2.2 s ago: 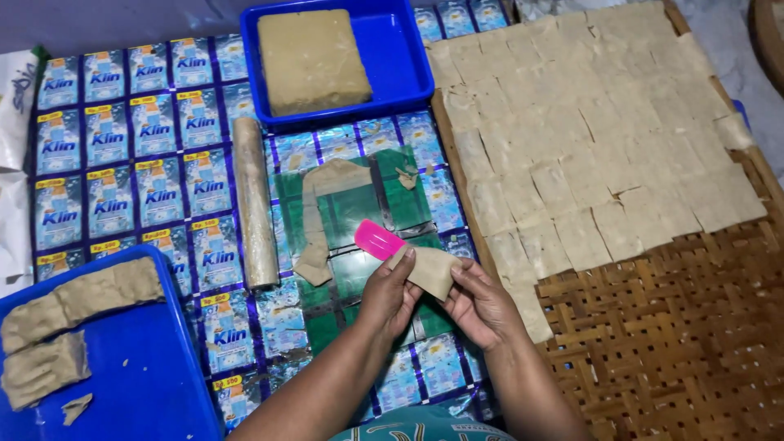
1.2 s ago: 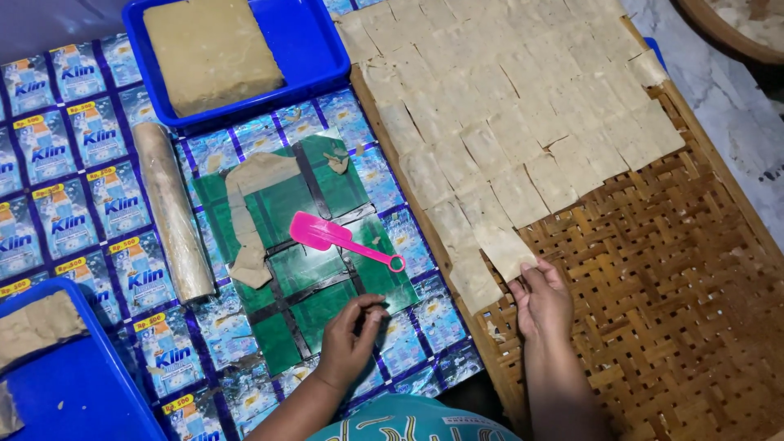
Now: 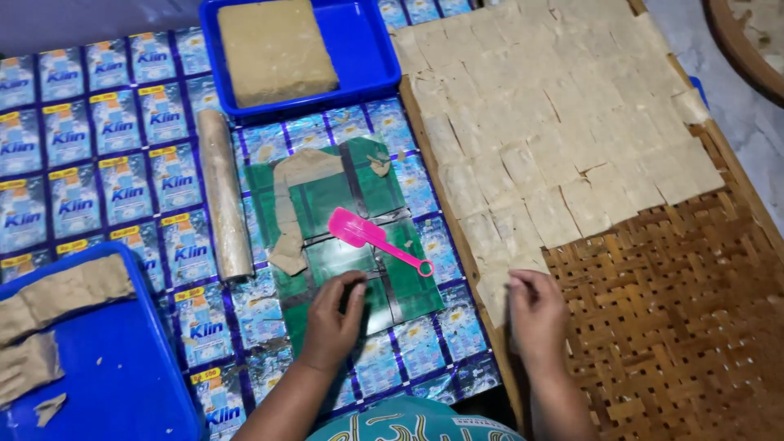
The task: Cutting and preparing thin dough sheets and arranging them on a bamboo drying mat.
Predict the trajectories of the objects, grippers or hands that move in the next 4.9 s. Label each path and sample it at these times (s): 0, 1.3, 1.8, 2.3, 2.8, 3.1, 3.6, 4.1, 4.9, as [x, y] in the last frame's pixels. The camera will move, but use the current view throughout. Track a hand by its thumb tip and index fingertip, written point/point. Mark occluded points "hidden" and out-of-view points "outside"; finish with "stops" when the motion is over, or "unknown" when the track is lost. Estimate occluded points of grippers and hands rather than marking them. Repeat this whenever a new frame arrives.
pink plastic spatula: [375, 239] [364, 227] [306, 204] [397, 163] [347, 156] [350, 178] [315, 265] stops
plastic-wrapped rolling pin: [224, 194] [224, 194] [224, 194] [224, 194] [224, 194] [214, 187] [280, 200] [323, 178] [321, 185]
irregular dough sheet: [294, 181] [293, 188] [298, 173] [301, 172] [297, 164] [274, 169] [239, 156] stops
left hand: [361, 292]/[361, 276] [266, 281]/[253, 252] [267, 282]/[254, 254] [290, 248]/[286, 224] [325, 221]/[325, 201] [241, 221]/[194, 197] [244, 237]/[232, 197] [267, 145]/[267, 161] [257, 166]/[247, 144]
right hand: [516, 285]/[514, 274] [378, 243]/[364, 241] [317, 220]/[306, 207] [411, 169]/[404, 161] [361, 155]/[351, 150] [382, 177]/[361, 181] [331, 189]/[332, 188] [342, 138]/[352, 138] [338, 151]/[339, 122]

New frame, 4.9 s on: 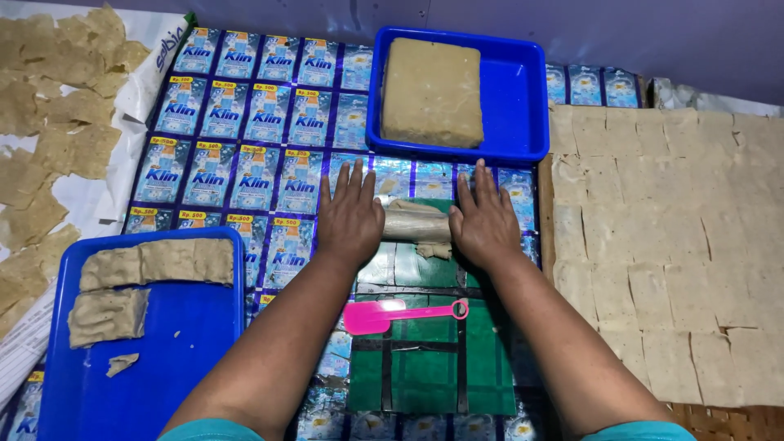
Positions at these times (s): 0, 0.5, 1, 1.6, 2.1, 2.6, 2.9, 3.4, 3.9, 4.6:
plastic-wrapped rolling pin: [416, 225] [415, 248] [421, 265] [425, 238] [410, 265] [409, 236] [413, 222] [405, 250] [480, 211] [422, 206]
left hand: [376, 201]/[372, 175] [377, 242]/[371, 214] [390, 231]/[390, 200] [391, 202]/[389, 166] [373, 256]/[364, 221] [371, 204]/[362, 170] [368, 178]/[354, 140] [369, 243]/[362, 210] [402, 227]/[377, 200] [434, 252]/[402, 226]
right hand: [453, 208]/[462, 178] [446, 265]/[453, 222] [432, 286]/[464, 250] [451, 230]/[463, 204] [432, 279]/[449, 237] [434, 212]/[444, 178] [437, 179]/[449, 141] [428, 269]/[432, 229] [495, 270]/[523, 238] [451, 233]/[448, 194]

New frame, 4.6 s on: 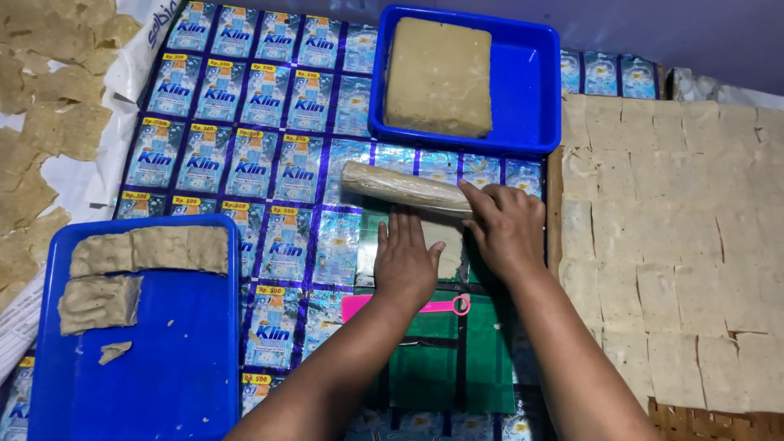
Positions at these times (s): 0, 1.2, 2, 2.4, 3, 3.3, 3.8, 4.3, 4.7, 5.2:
plastic-wrapped rolling pin: [435, 196] [416, 214] [412, 237] [409, 254] [415, 257] [420, 227] [420, 223] [413, 257] [421, 239] [430, 211]
left hand: [444, 244]/[413, 216] [372, 199]/[366, 164] [367, 210]/[362, 179] [365, 247]/[358, 219] [377, 246]/[360, 211] [379, 185]/[364, 156] [374, 171]/[360, 135] [372, 257]/[363, 221] [385, 226]/[375, 193] [391, 163]/[378, 128]
right hand: [463, 225]/[463, 185] [448, 214]/[465, 178] [452, 213]/[463, 181] [442, 254]/[464, 215] [447, 256]/[469, 217] [458, 192]/[467, 155] [457, 179]/[472, 140] [444, 274]/[473, 233] [453, 235]/[481, 201] [466, 168]/[485, 136]

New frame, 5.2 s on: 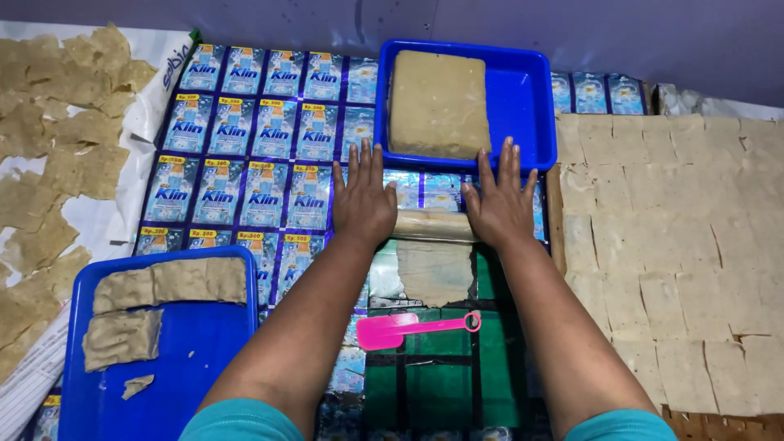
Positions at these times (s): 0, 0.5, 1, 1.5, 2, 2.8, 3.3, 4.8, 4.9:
pink plastic spatula: [413, 328] [413, 328] [413, 328] [413, 328] [413, 328] [378, 346] [503, 248] [456, 236] [450, 238]
plastic-wrapped rolling pin: [432, 227] [425, 266] [425, 282] [340, 218] [347, 226] [345, 229] stops
left hand: [392, 181]/[377, 148] [381, 279]/[390, 247] [401, 296]/[387, 263] [349, 279]/[318, 258] [343, 276]/[319, 251] [338, 285]/[348, 265] stops
right hand: [466, 183]/[483, 150] [462, 273]/[460, 244] [456, 298]/[459, 266] [422, 339]/[415, 318] [469, 291]/[466, 285] [397, 341]/[394, 337] [515, 248]/[517, 250] [468, 238]/[470, 235] [461, 239]/[464, 237]

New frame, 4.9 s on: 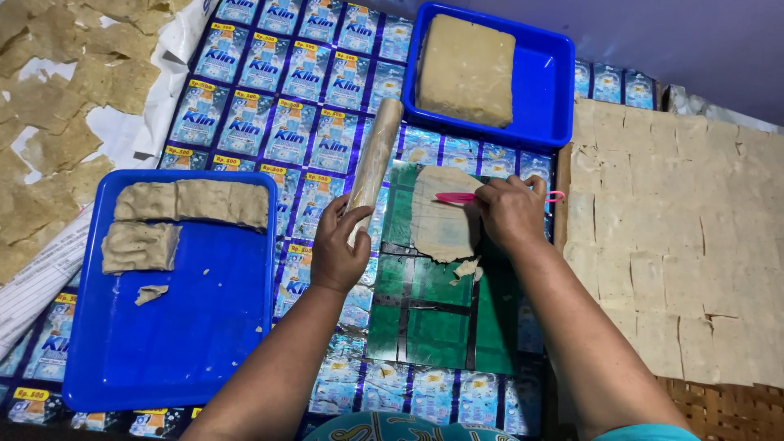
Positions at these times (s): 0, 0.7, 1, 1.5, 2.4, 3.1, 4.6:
pink plastic spatula: [472, 198] [499, 219] [516, 236] [499, 237] [503, 248] [483, 264] [425, 254]
right hand: [479, 204]/[483, 202] [509, 225]/[512, 225] [529, 239]/[529, 242] [507, 235]/[513, 243] [499, 257]/[511, 266] [479, 282]/[486, 286] [421, 271]/[431, 269]

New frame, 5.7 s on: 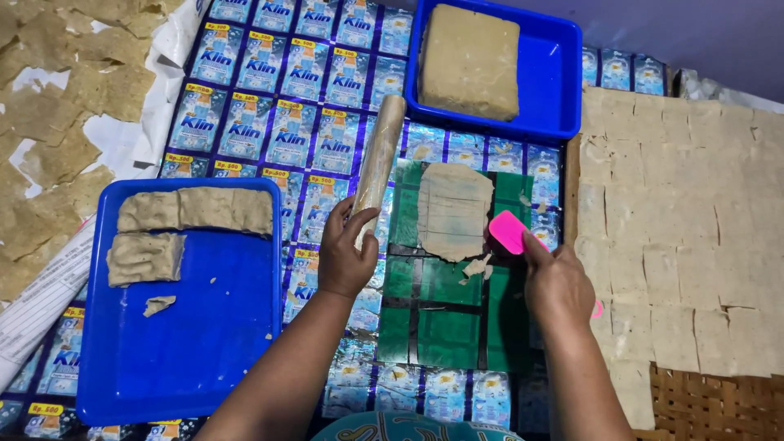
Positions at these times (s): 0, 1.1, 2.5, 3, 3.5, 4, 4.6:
pink plastic spatula: [516, 239] [483, 272] [515, 252] [520, 265] [499, 221] [489, 235] [508, 249]
thin cut dough rectangle: [456, 220] [456, 220] [456, 220] [456, 220] [435, 202] [413, 183] [518, 310]
left hand: [367, 233]/[378, 210] [367, 237]/[376, 213] [366, 234]/[379, 211] [451, 243]/[449, 214] [467, 216]/[464, 210] [422, 175]/[416, 176] [514, 298]/[519, 292]
right hand: [532, 264]/[525, 240] [505, 295]/[482, 272] [514, 275]/[519, 255] [537, 284]/[520, 271] [527, 232]/[517, 240] [500, 254]/[495, 241] [554, 329]/[549, 322]

